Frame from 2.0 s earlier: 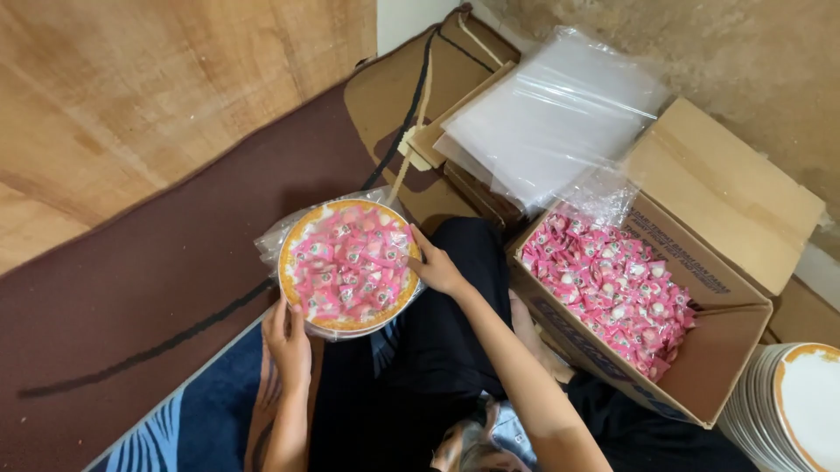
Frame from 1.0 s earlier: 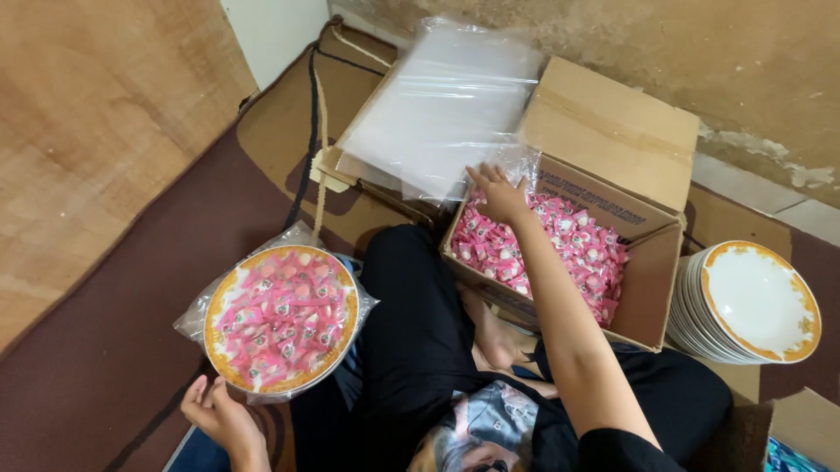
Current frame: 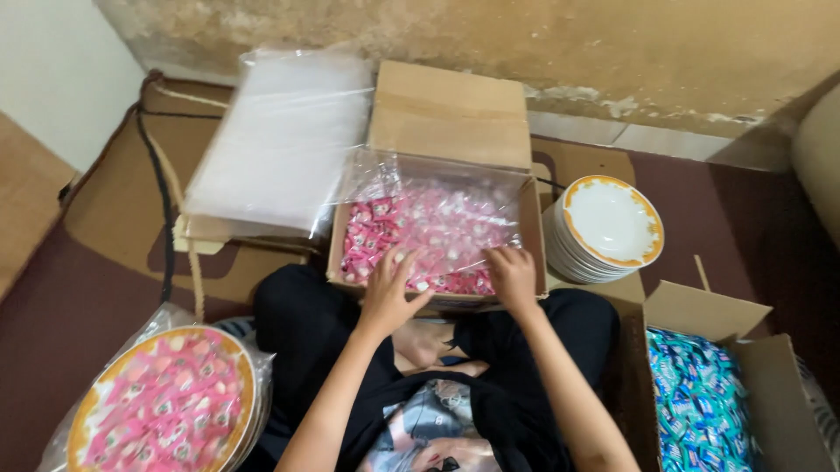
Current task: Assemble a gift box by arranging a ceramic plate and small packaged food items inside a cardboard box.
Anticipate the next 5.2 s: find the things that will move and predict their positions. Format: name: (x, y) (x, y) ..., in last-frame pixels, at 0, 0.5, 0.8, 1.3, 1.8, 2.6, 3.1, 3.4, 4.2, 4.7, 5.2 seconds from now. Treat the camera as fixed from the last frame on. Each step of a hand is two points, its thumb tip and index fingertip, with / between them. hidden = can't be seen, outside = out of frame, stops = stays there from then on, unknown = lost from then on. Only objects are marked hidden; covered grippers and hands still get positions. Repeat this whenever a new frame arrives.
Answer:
clear plastic bag: (449, 229) (452, 217) (447, 214) (446, 213) (447, 235) (450, 229) (448, 229) (451, 231) (445, 231) (456, 201) (450, 224)
left hand: (433, 291)/(421, 248) (422, 267)/(426, 262) (410, 262)/(409, 257) (396, 246)/(392, 232) (393, 241)/(398, 236) (391, 237)/(395, 228) (406, 258)/(414, 238) (406, 250)/(398, 240) (386, 239)/(409, 244) (421, 231)/(428, 212) (417, 264)/(421, 227)
right hand: (489, 263)/(481, 251) (487, 268)/(480, 263) (493, 263)/(492, 260) (500, 262)/(496, 252) (505, 249)/(501, 249) (506, 249)/(505, 249) (513, 259)/(512, 245) (528, 250)/(528, 240) (509, 248)/(505, 251) (511, 226)/(522, 199) (619, 230)/(631, 225)

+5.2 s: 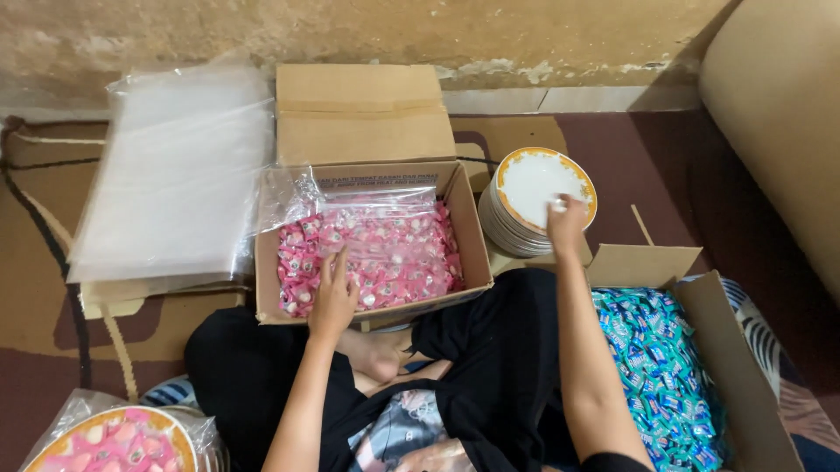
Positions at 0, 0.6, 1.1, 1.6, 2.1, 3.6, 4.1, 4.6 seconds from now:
clear plastic bag: (378, 236) (378, 235) (377, 241) (374, 233) (379, 222) (384, 208) (379, 228) (382, 210)
white plate with orange rim: (546, 190) (546, 192) (549, 179) (471, 286) (414, 299) (390, 259) (378, 243) (381, 222)
left hand: (355, 283)/(349, 246) (351, 285)/(348, 246) (348, 291)/(347, 252) (367, 273)/(352, 229) (363, 275)/(355, 229) (307, 258)/(319, 245) (355, 249)/(345, 243) (337, 191)/(332, 182)
right hand: (550, 201)/(560, 193) (563, 230)/(580, 230) (593, 190)/(606, 193) (490, 259)/(491, 241) (449, 270)/(444, 267) (459, 229)/(452, 237) (430, 237)/(427, 231) (444, 187)/(436, 172)

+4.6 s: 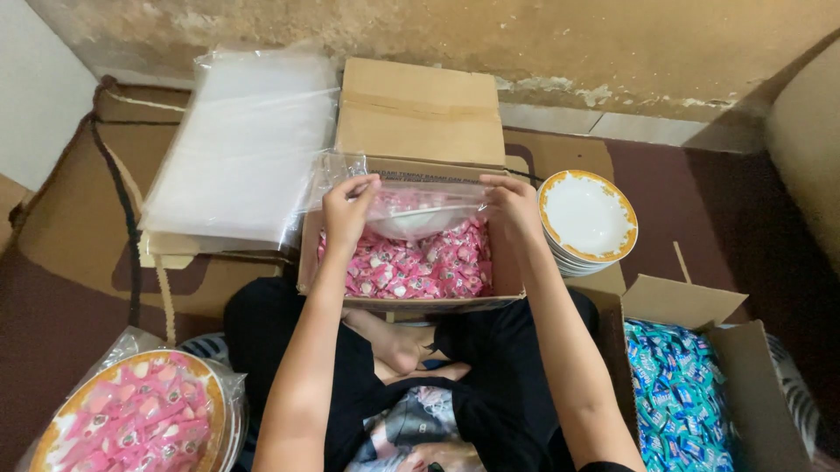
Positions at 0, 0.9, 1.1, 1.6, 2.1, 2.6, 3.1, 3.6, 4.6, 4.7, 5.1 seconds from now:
clear plastic bag: (423, 207) (426, 266) (426, 271) (428, 269) (418, 264) (417, 265) (418, 270) (415, 278) (421, 281) (422, 282) (422, 295)
white plate with orange rim: (420, 218) (423, 258) (422, 258) (424, 257) (416, 251) stops
left hand: (383, 182)/(380, 173) (390, 272)/(384, 244) (372, 299)/(373, 268) (378, 254)/(378, 254) (374, 272)/(363, 260) (396, 261)/(396, 261) (378, 295)/(388, 275) (381, 281)/(398, 268) (374, 319)/(395, 261) (373, 325)/(395, 268) (385, 349)/(401, 296)
right hand: (486, 193)/(480, 178) (502, 261)/(485, 249) (494, 283)/(484, 262) (474, 296)/(471, 260) (471, 256)/(467, 253) (449, 272)/(452, 271) (473, 283)/(466, 272) (424, 312)/(452, 283) (481, 291)/(461, 261) (490, 304)/(472, 272) (492, 340)/(471, 306)

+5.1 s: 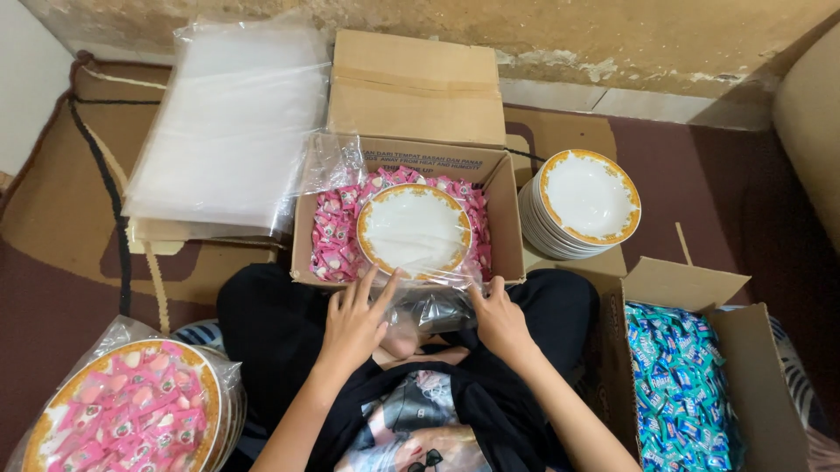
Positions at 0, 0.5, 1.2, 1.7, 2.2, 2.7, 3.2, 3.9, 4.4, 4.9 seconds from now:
clear plastic bag: (420, 269) (416, 267) (420, 231) stops
handful of pink candies: hidden hidden hidden hidden hidden hidden (345, 221) (333, 205) (385, 247) (390, 207)
handful of pink candies: hidden hidden hidden hidden hidden hidden (480, 229) (484, 216) (450, 249) (410, 195)
left hand: (382, 326)/(398, 272) (374, 301)/(378, 255) (354, 244)/(353, 227) (351, 264)/(344, 222) (343, 262)/(340, 250) (350, 236)/(351, 225) (358, 226)/(363, 215) (342, 214)/(332, 187) (398, 260)/(411, 247) (386, 241)/(394, 241)
right hand: (491, 316)/(469, 283) (492, 312)/(463, 276) (515, 243)/(504, 229) (472, 257)/(467, 208) (473, 242)/(473, 234) (474, 234)/(471, 224) (484, 229)/(477, 220) (490, 217)/(493, 203) (444, 250)/(444, 248) (475, 230)/(467, 230)

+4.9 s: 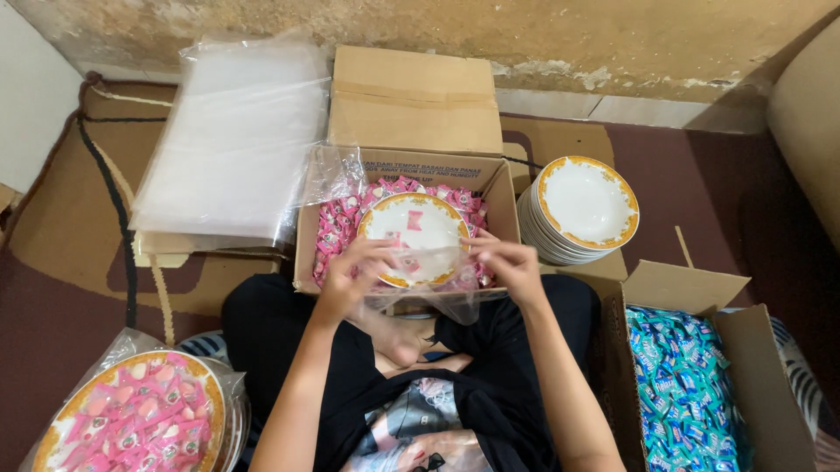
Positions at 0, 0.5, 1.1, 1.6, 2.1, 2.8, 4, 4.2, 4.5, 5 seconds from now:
handful of pink candies: hidden hidden hidden (328, 249) (329, 247) (338, 229) hidden hidden hidden hidden
handful of pink candies: hidden hidden hidden (480, 240) (481, 239) (492, 225) hidden hidden hidden hidden
left hand: (388, 268)/(396, 267) (354, 288)/(341, 245) (359, 275)/(356, 254) (338, 254)/(338, 242) (344, 249)/(337, 242) (343, 232)/(341, 221) (349, 233)/(351, 223) (356, 267)/(344, 241) (363, 290)/(355, 251) (356, 275)/(359, 265)
right hand: (478, 254)/(470, 254) (453, 274)/(461, 237) (465, 266)/(464, 260) (478, 247)/(469, 250) (470, 247)/(478, 238) (487, 226)/(491, 213) (504, 208)/(504, 202) (461, 249)/(466, 242) (466, 235)/(479, 244) (466, 264)/(469, 263)

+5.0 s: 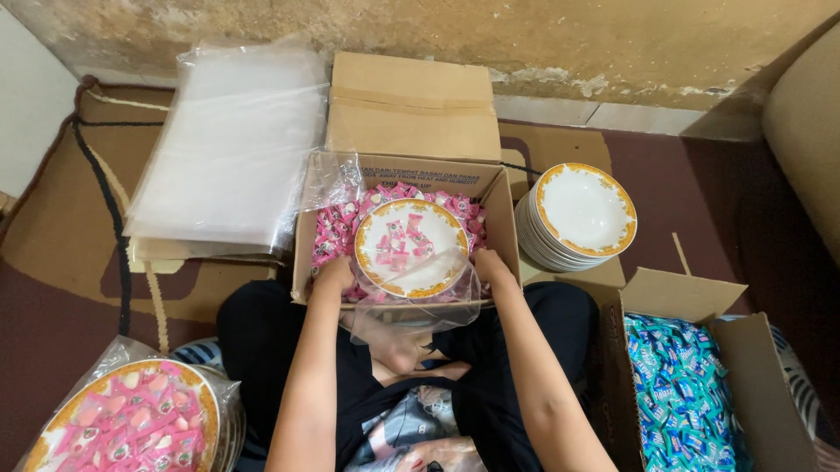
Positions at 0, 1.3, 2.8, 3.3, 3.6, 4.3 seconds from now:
left hand: (353, 279)/(356, 269) (349, 252)/(345, 239) (346, 238)/(347, 229) (356, 280)/(354, 245) (352, 270)/(353, 265) (345, 265)/(336, 257)
right hand: (463, 269)/(466, 268) (483, 245)/(477, 244) (506, 230)/(501, 221) (455, 262)/(464, 240) (462, 270)/(464, 262) (460, 262)/(469, 261)

